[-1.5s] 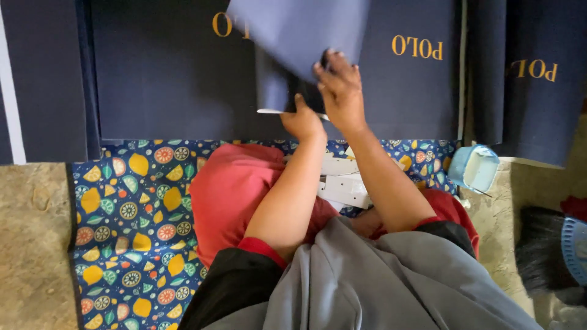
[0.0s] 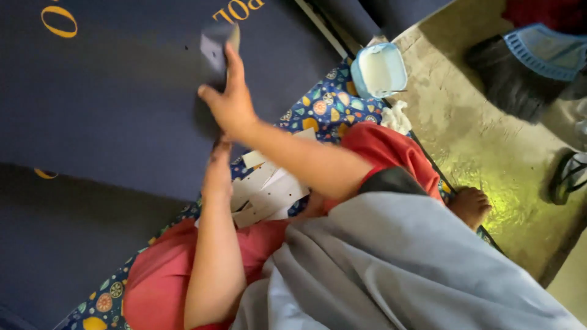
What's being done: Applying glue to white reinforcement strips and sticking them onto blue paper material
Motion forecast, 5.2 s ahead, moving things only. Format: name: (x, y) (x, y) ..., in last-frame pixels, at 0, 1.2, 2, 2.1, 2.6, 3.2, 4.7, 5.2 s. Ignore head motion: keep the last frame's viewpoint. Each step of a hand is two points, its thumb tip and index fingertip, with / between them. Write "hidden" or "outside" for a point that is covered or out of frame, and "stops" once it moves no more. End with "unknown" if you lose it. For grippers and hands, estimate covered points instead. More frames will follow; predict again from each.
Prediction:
folded navy POLO paper sheet: (115, 96) outside (350, 1) stops
large navy POLO paper sheet with beige back: (271, 78) (271, 78) (271, 78) (271, 78) (148, 137) (152, 132) (98, 197) (43, 277)
left hand: (222, 145)/(224, 139) (203, 142)/(191, 134) (208, 158)/(195, 139) (208, 159)/(195, 140) (226, 165)/(202, 139) (222, 166)/(206, 141) (230, 134)/(213, 122) (191, 159)/(198, 129)
right hand: (205, 92)/(228, 47) outside (284, 71)/(284, 72) (285, 73)/(286, 73) (301, 61)/(294, 61) (303, 55)/(299, 58) (196, 97)/(187, 81) (99, 294)/(51, 311)

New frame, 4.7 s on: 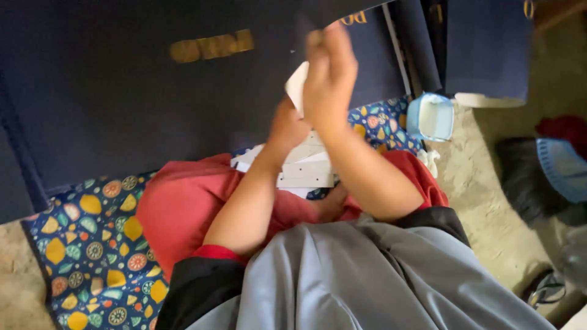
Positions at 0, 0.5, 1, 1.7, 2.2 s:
large navy POLO paper sheet with beige back: (193, 78) (154, 97) (160, 119) (200, 91) (187, 86)
left hand: (302, 98)/(295, 78) (274, 97)/(293, 75) (234, 97)/(256, 81) (227, 102)/(234, 96) (241, 106)/(244, 112)
right hand: (319, 47)/(320, 29) (143, 159)/(102, 148) (190, 194)/(171, 188) (317, 47)/(334, 21) (314, 97)/(328, 82)

